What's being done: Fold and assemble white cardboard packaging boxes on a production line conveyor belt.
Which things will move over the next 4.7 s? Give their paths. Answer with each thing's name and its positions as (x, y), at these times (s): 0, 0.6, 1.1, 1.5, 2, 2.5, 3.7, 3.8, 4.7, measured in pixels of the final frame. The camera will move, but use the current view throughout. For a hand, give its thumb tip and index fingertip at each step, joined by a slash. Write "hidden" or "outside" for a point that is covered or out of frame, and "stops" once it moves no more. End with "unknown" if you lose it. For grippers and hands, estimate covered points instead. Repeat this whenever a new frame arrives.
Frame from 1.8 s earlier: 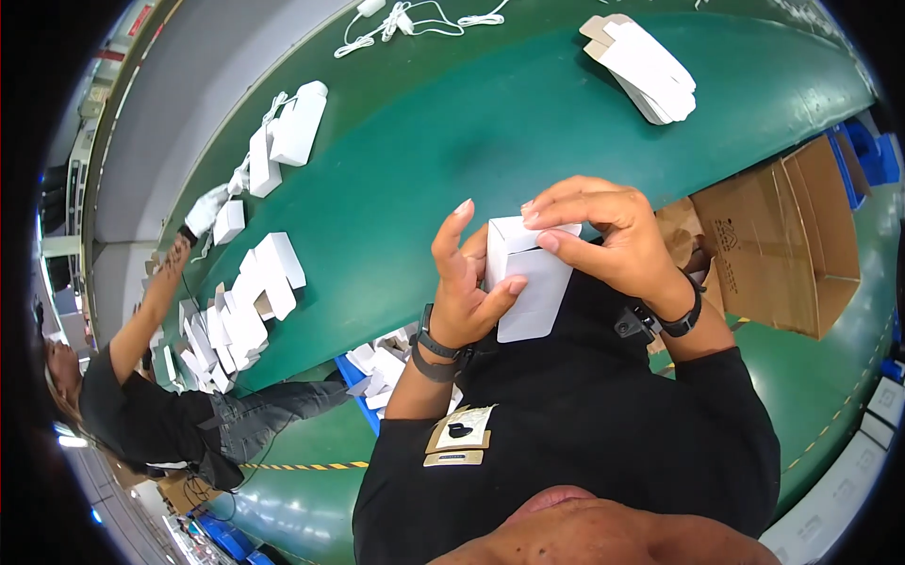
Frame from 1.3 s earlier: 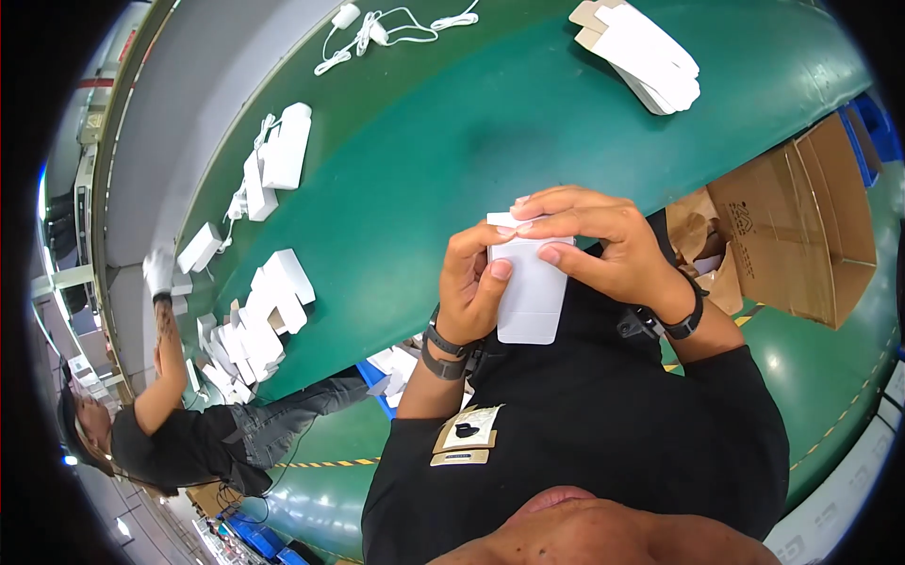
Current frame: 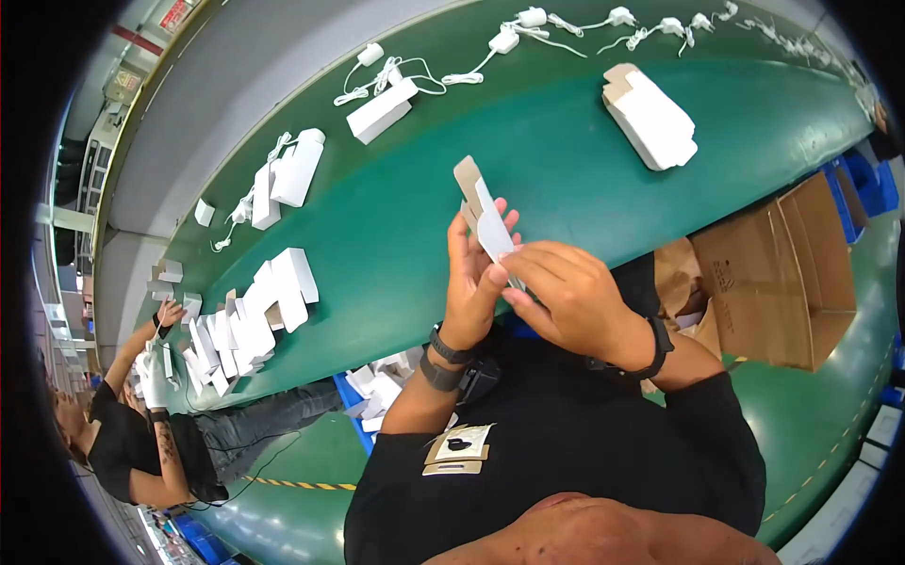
white cardboard box: (488, 223) (460, 340) (469, 370) (497, 341) (538, 302) (546, 292) (359, 83) stops
white cardboard box: hidden hidden hidden hidden hidden hidden (665, 96) (671, 94) (552, 287)
left hand: (502, 273)/(479, 202) (534, 322)/(514, 227) (545, 291)/(512, 213) (525, 287)/(499, 241) (541, 311)/(505, 252) (541, 283)/(530, 244) (444, 111)/(430, 111) (513, 139)/(499, 122) (570, 274)/(543, 203)
right hand: (519, 285)/(516, 255) (569, 268)/(569, 244) (575, 276)/(566, 233) (566, 298)/(549, 264) (562, 273)/(553, 264) (567, 267)/(557, 253) (677, 111)/(682, 98) (691, 109)/(689, 101) (612, 255)/(604, 225)

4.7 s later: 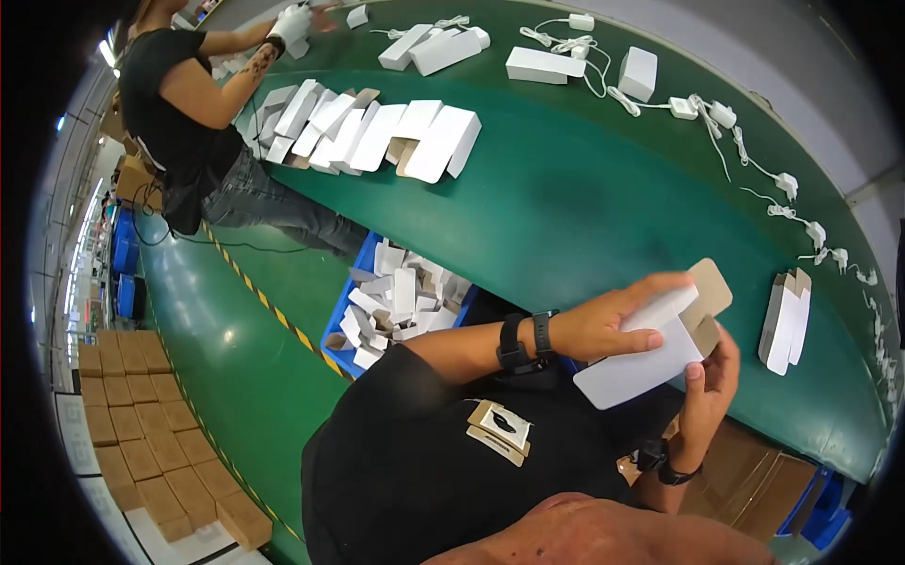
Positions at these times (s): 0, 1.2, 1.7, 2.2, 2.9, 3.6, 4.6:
white cardboard box: (651, 346) (669, 369) (715, 369) (654, 111) (720, 137) stops
white cardboard box: hidden hidden hidden (796, 312) (759, 337) (711, 424) (737, 438)
left hand: (665, 349)/(686, 287) (633, 363)/(658, 334) (663, 343)/(679, 317) (611, 101)/(610, 100) (707, 354)/(721, 290) (692, 383)/(714, 311) (711, 429)/(750, 359)
right hand: (696, 364)/(702, 341) (671, 354)/(670, 342) (685, 361)/(692, 334) (779, 327)/(805, 319) (710, 379)/(725, 363) (726, 398)/(742, 371) (747, 419)/(752, 408)

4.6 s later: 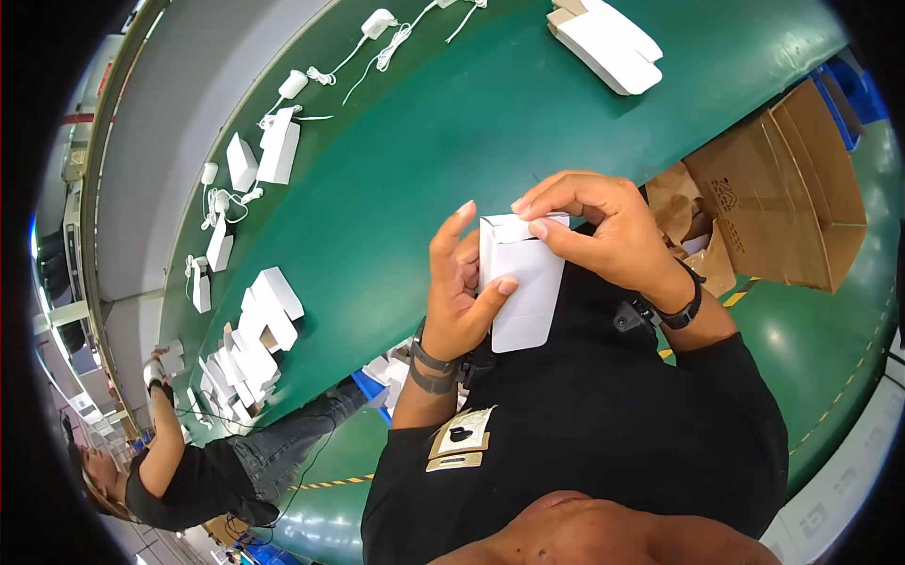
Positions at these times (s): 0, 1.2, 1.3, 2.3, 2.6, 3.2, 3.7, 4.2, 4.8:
white cardboard box: (522, 278) (330, 83) (318, 81) (342, 69) stops
white cardboard box: hidden (599, 17) (592, 11) (556, 198) (559, 199) (556, 222) (569, 197) (580, 192) (590, 150)
left hand: (520, 282)/(463, 201) (299, 105)/(313, 103) (286, 108)/(300, 106) (523, 233)/(533, 160) (520, 204)/(472, 132) (526, 219)/(525, 174) (556, 188)/(495, 147) (603, 216)/(555, 155) (591, 167)/(575, 130)
right hand: (541, 229)/(530, 217) (575, 49)/(582, 8) (570, 47)/(576, 7) (565, 187)/(563, 152) (567, 176)/(552, 124) (560, 194)/(551, 192) (580, 181)/(580, 174) (602, 173)/(590, 160) (608, 148)/(594, 134)

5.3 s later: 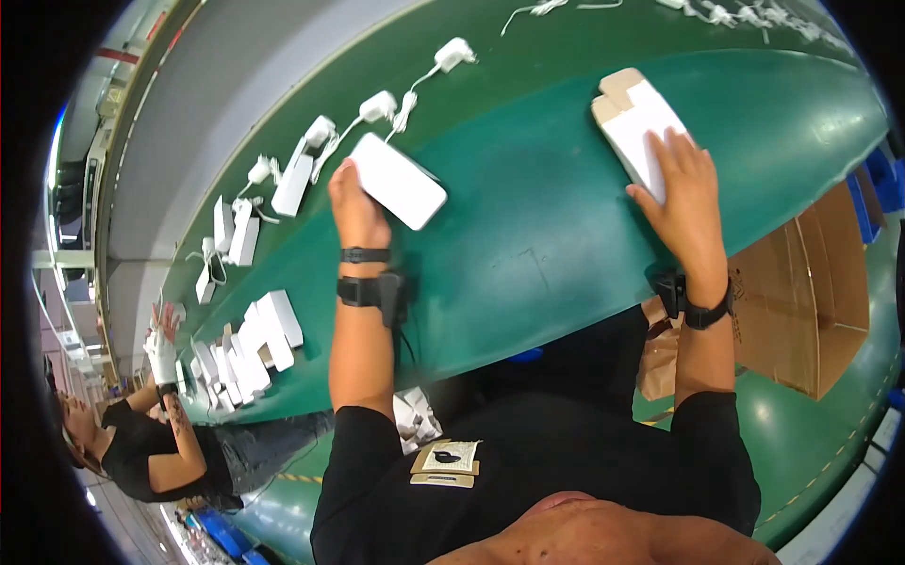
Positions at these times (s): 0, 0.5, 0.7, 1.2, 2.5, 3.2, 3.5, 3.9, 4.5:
white cardboard box: (397, 181) (352, 138) stops
white cardboard box: (643, 130) (676, 120) (668, 120) (497, 305) (651, 304) (681, 289) (684, 270) (475, 118) (432, 66)
left hand: (349, 163)/(358, 158) (431, 210)/(438, 190) (517, 269)/(529, 249) (576, 294)/(574, 225) (588, 286)/(549, 226) (612, 299)/(588, 235) (613, 274)/(605, 229) (433, 127)/(421, 127) (619, 126)/(610, 110)
right hand: (646, 179)/(655, 133) (675, 170)/(678, 138) (681, 165)/(685, 134) (674, 246)/(667, 214) (635, 264)/(628, 248) (654, 260)/(641, 248) (652, 260)/(635, 244) (676, 119)/(688, 90) (699, 89)/(702, 82)

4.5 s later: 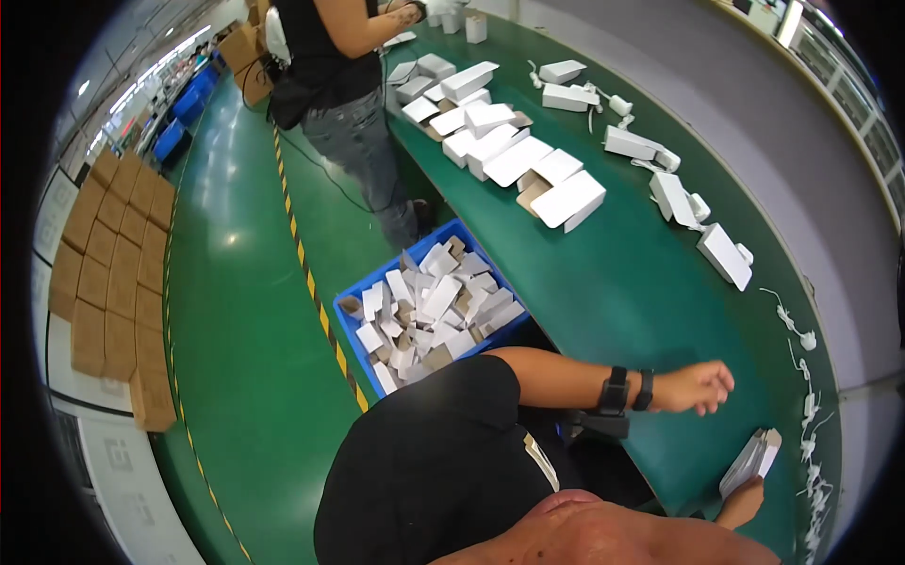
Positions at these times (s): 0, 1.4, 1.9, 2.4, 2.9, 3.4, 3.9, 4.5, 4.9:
white cardboard box: (756, 460) (688, 485) (664, 497) (666, 509) (690, 468) (765, 268) (805, 301) stops
white cardboard box: hidden hidden hidden hidden hidden (792, 507) (759, 465) (721, 519) (687, 538)
left hand: (720, 395)/(730, 387) (698, 487)/(745, 445) (698, 488)/(728, 442) (657, 501)/(708, 464) (709, 444)/(725, 425) (765, 253)/(758, 240) (745, 480)/(758, 447) (730, 520)/(761, 470) (713, 522)/(731, 495)
right hand: (753, 473)/(758, 477) (732, 502)/(760, 476) (719, 509)/(723, 490) (688, 513)/(699, 498) (720, 497)/(742, 481) (766, 508)/(766, 514) (717, 514)/(729, 510) (730, 551)/(757, 535) (720, 541)/(724, 533)

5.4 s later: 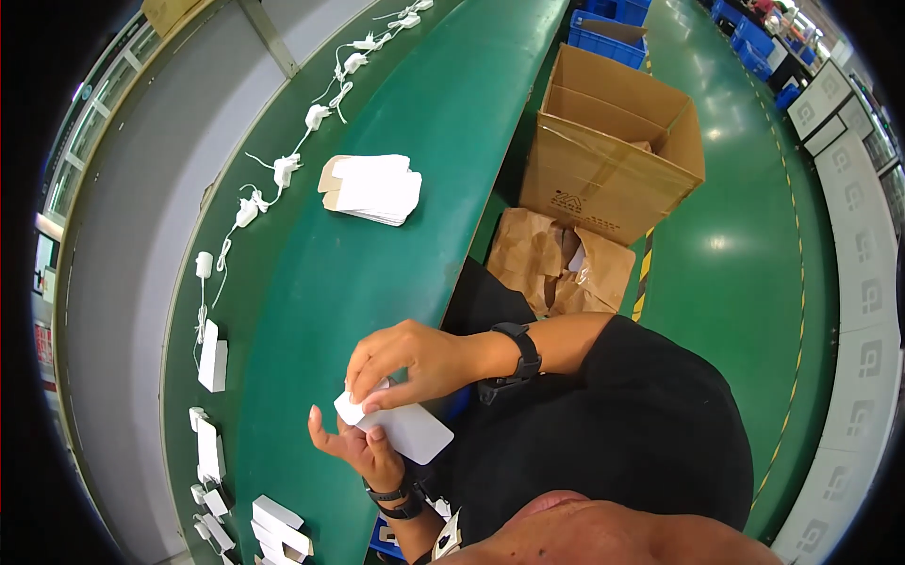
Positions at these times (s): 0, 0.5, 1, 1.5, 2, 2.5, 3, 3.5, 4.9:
white cardboard box: (392, 418) (406, 387) (380, 348) (222, 273) stops
white cardboard box: hidden hidden hidden (371, 140) (307, 302) (354, 316) (370, 282) (373, 261) (242, 221)
left hand: (372, 425)/(312, 403) (406, 396)/(365, 370) (350, 344)/(333, 327) (243, 304)/(242, 306) (354, 321)/(333, 271) (368, 335)/(340, 300) (388, 313)/(340, 300) (414, 301)/(346, 289) (360, 208)/(333, 207)
right hand: (374, 408)/(366, 404) (398, 360)/(387, 356) (388, 327)/(361, 317) (391, 170)/(391, 157) (383, 312)/(369, 299) (386, 278)/(360, 245) (398, 258)/(392, 260) (402, 261)/(389, 259) (380, 211)/(368, 203)

